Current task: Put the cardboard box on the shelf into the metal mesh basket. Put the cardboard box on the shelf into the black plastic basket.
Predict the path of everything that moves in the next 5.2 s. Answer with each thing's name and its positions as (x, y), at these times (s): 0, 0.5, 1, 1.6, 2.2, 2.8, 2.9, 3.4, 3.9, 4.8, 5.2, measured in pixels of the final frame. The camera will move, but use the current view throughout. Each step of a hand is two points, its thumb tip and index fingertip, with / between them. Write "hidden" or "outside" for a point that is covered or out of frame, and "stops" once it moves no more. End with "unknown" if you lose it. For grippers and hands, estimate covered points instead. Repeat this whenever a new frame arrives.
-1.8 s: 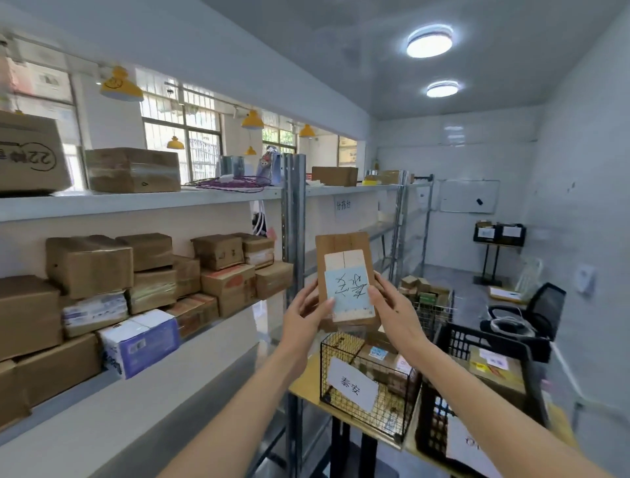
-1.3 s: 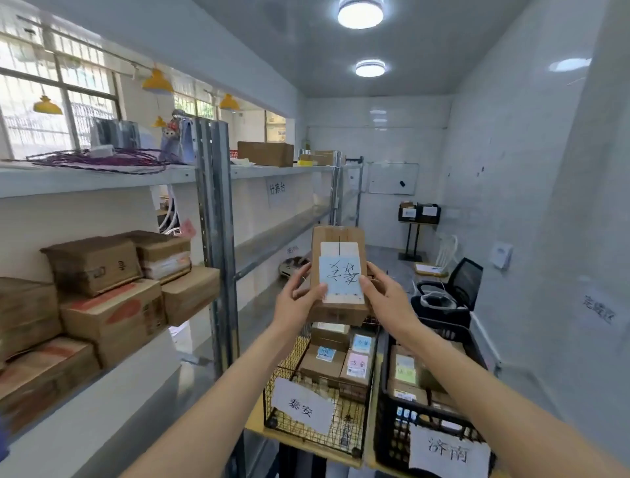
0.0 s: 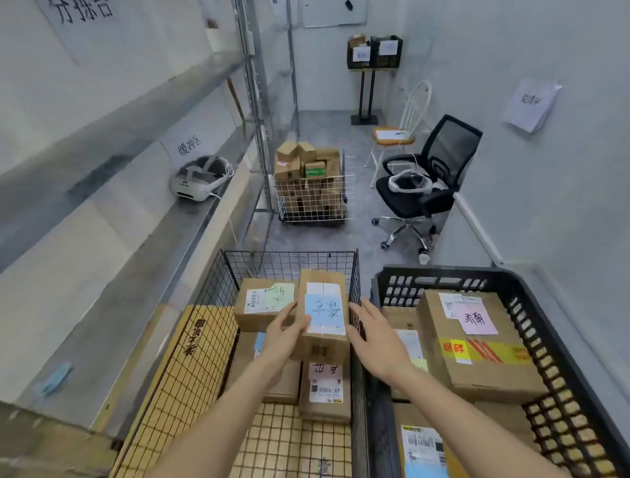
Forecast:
narrow cardboard box with blue note: (322, 313) (332, 303) (327, 307) (328, 313) stops
left hand: (309, 318)/(298, 301) (323, 313)/(312, 300) (311, 310)/(300, 299) (123, 333)/(78, 288) unknown
right hand: (348, 322)/(351, 298) (336, 302)/(347, 271) (334, 304)/(346, 272) (190, 308)/(194, 252) unknown

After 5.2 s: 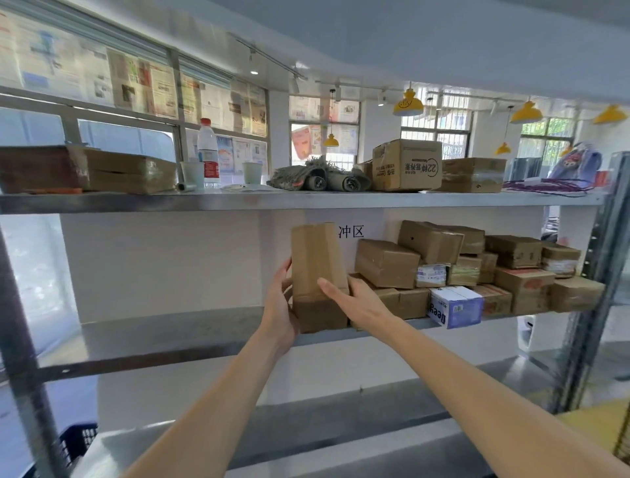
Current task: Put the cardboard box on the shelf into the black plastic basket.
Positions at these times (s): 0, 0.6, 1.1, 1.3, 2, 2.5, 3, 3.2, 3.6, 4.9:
wide cardboard box with blue note: (319, 276) (360, 274) (479, 286) (565, 298) outside outside outside outside outside outside
left hand: (290, 266)/(298, 259) (340, 278)/(332, 277) (457, 285)/(436, 270) (535, 292)/(509, 276) outside outside outside outside outside outside
right hand: (319, 276)/(330, 275) (385, 273)/(389, 261) (499, 298)/(500, 279) (587, 307)/(592, 288) outside outside outside outside outside outside

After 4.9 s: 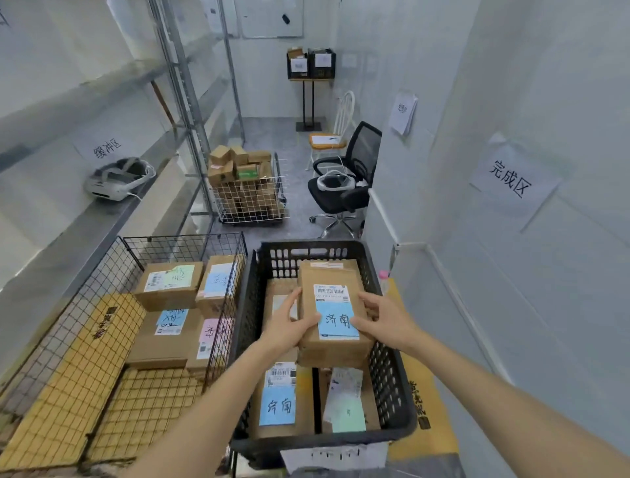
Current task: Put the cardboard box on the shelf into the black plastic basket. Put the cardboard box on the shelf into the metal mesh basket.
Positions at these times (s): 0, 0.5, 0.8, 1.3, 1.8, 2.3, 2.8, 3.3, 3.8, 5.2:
wide cardboard box with blue note: (334, 313) (351, 372) (353, 380) (353, 375) (345, 371) stops
left hand: (320, 314)/(301, 286) (340, 380)/(320, 346) (342, 400)/(325, 351) (313, 361)/(298, 323) (72, 405)/outside unknown
right hand: (349, 321)/(359, 290) (368, 380)/(370, 348) (371, 402)/(366, 361) (367, 379)/(367, 336) (147, 390)/(153, 290) unknown

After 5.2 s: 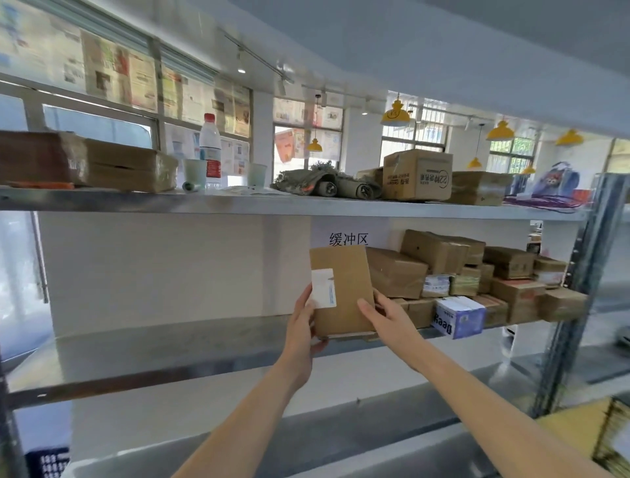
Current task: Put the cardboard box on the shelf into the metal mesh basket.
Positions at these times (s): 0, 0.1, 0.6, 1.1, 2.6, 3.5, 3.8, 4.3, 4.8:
small taped cardboard box with pink note: (342, 291) (364, 289) (505, 295) outside outside outside outside outside outside
left hand: (316, 299)/(316, 287) (345, 296)/(333, 284) (498, 296)/(482, 286) outside outside outside outside outside outside
right hand: (358, 299)/(359, 286) (385, 296)/(391, 278) (531, 301)/(530, 289) outside outside outside outside outside outside

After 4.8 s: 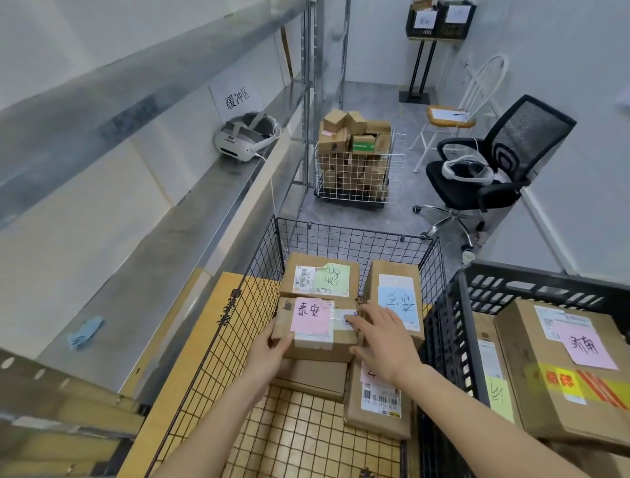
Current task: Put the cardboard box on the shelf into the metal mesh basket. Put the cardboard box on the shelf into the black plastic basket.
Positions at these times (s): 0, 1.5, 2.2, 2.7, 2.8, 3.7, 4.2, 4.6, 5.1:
left hand: (293, 330)/(283, 313) outside unknown
right hand: (349, 343)/(346, 308) (205, 404)/(253, 124) unknown

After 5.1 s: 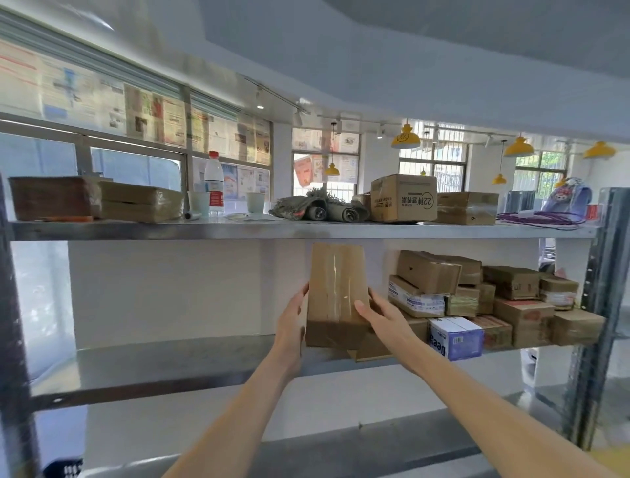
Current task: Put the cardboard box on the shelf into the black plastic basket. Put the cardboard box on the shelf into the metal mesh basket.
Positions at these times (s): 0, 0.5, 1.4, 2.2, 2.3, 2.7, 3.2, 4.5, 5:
cardboard box with green note: (337, 295) (372, 305) outside outside outside outside outside hidden hidden
left hand: (309, 293)/(315, 286) (375, 322)/(343, 306) outside outside outside outside outside outside (481, 322)/(444, 297)
right hand: (357, 303)/(359, 286) (406, 317)/(406, 297) outside outside outside outside outside outside (518, 323)/(506, 298)

